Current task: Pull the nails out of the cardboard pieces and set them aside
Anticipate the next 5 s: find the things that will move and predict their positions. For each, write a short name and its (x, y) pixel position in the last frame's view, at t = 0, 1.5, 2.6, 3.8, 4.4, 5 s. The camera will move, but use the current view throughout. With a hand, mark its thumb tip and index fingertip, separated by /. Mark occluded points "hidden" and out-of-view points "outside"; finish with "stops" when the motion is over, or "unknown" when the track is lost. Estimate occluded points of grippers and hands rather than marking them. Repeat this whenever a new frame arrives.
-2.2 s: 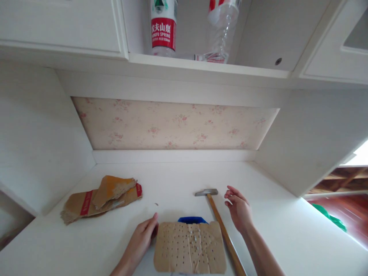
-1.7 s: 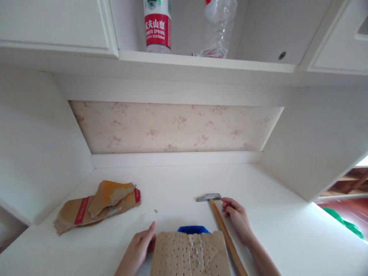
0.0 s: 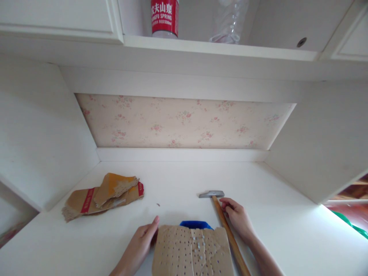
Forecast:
perforated brown cardboard piece: (193, 251) (200, 214) (188, 200) (189, 204) (192, 206) (192, 206)
left hand: (161, 219)/(158, 242) outside/(181, 226) (182, 201)/(187, 210) (183, 204)/(185, 200) (183, 205)/(188, 204) (184, 205)/(188, 203)
right hand: (226, 207)/(219, 201) (233, 214)/(228, 198) (208, 215)/(196, 209) (197, 215)/(190, 205) (199, 214)/(191, 209) (195, 216)/(188, 205)

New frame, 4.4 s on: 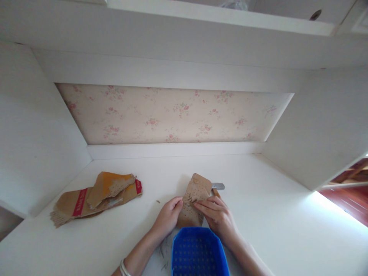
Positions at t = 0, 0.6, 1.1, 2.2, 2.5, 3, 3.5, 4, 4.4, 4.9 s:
perforated brown cardboard piece: (193, 201) (193, 200) (193, 201) (183, 194) (182, 193) (184, 193) (184, 195) (173, 187) stops
left hand: (185, 200)/(189, 199) (185, 201)/(189, 198) (186, 201)/(188, 198) (177, 196)/(181, 194) (178, 196)/(180, 194) (179, 196)/(181, 196) (179, 196)/(179, 196) (169, 192)/(170, 188) stops
right hand: (201, 209)/(193, 204) (198, 210)/(190, 201) (199, 210)/(191, 201) (193, 193)/(186, 189) (185, 196)/(178, 191) (183, 200)/(178, 198) (184, 204)/(180, 206) (192, 195)/(186, 196) (189, 196)/(185, 193) (189, 196)/(184, 195)

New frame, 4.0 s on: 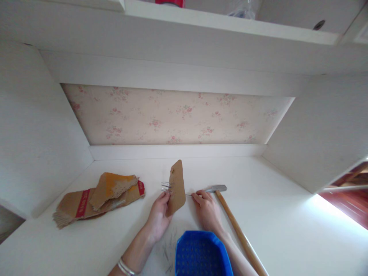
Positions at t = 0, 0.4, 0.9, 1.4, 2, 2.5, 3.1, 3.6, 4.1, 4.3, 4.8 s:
perforated brown cardboard piece: (177, 189) (177, 189) (179, 190) (186, 195) (187, 197) stops
left hand: (173, 193)/(174, 190) (173, 193)/(174, 189) (174, 194)/(175, 192) (180, 195)/(182, 195) (187, 199)/(188, 194) (187, 200)/(189, 202) (187, 201)/(189, 202) (185, 199)/(189, 198) stops
right hand: (196, 197)/(189, 198) (193, 198)/(188, 195) (192, 198)/(187, 197) (201, 190)/(195, 191) (187, 200)/(185, 197) (189, 197)/(185, 197) (186, 200)/(183, 203) (191, 196)/(186, 196) (189, 197)/(186, 195) (191, 197)/(186, 195) (188, 200)/(185, 199)

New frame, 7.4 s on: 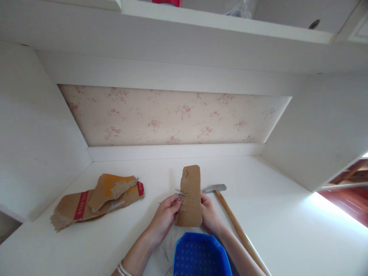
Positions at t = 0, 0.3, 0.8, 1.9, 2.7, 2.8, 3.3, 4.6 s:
perforated brown cardboard piece: (190, 196) (190, 197) (188, 196) (187, 197) (183, 190) (183, 191) (184, 192) (180, 189)
left hand: (184, 200)/(186, 199) (185, 201)/(187, 200) (183, 200)/(184, 199) (182, 201)/(181, 199) (178, 196)/(178, 194) (179, 196)/(178, 194) (179, 196)/(179, 195) (176, 193)/(176, 193)
right hand: (189, 198)/(186, 194) (190, 198)/(186, 194) (193, 195)/(187, 193) (187, 199)/(183, 200) (195, 198)/(188, 193) (196, 197)/(187, 194) (191, 201)/(186, 195) (188, 206)/(184, 202)

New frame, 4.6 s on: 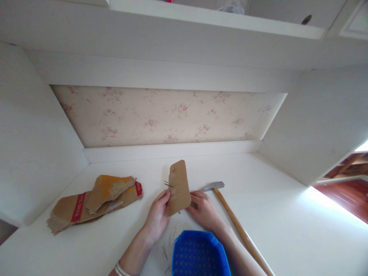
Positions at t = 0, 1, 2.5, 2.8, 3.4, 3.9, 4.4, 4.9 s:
perforated brown cardboard piece: (178, 188) (172, 184) (189, 194) (189, 195) (186, 192) (189, 196) (189, 197) (186, 193)
left hand: (174, 192)/(174, 192) (168, 191)/(168, 190) (186, 198)/(188, 194) (186, 198)/(189, 193) (181, 196)/(183, 192) (182, 198)/(185, 194) (182, 200)/(185, 195) (176, 195)/(177, 191)
right hand: (187, 204)/(183, 201) (187, 208)/(183, 212) (190, 194)/(186, 192) (188, 195)/(185, 196) (200, 190)/(196, 181) (186, 206)/(182, 205) (185, 208)/(180, 202) (192, 199)/(187, 201)

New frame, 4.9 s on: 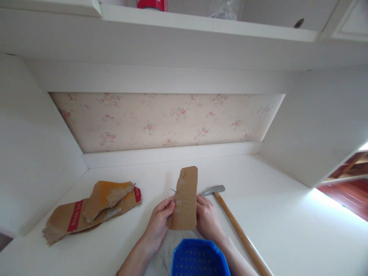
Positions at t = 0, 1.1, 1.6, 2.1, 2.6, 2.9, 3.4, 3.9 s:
perforated brown cardboard piece: (185, 199) (174, 191) (174, 191) (175, 191) (182, 193) (185, 196) (189, 202) (189, 203)
left hand: (175, 201)/(176, 196) (170, 197)/(170, 194) (170, 197)/(171, 195) (170, 197)/(171, 195) (177, 200)/(178, 197) (180, 202)/(181, 197) (184, 206)/(189, 200) (182, 206)/(187, 203)
right hand: (192, 205)/(186, 207) (189, 205)/(188, 202) (186, 212)/(185, 200) (189, 207)/(184, 201) (194, 203)/(191, 200) (186, 210)/(182, 203) (186, 209)/(180, 207) (184, 208)/(180, 208)

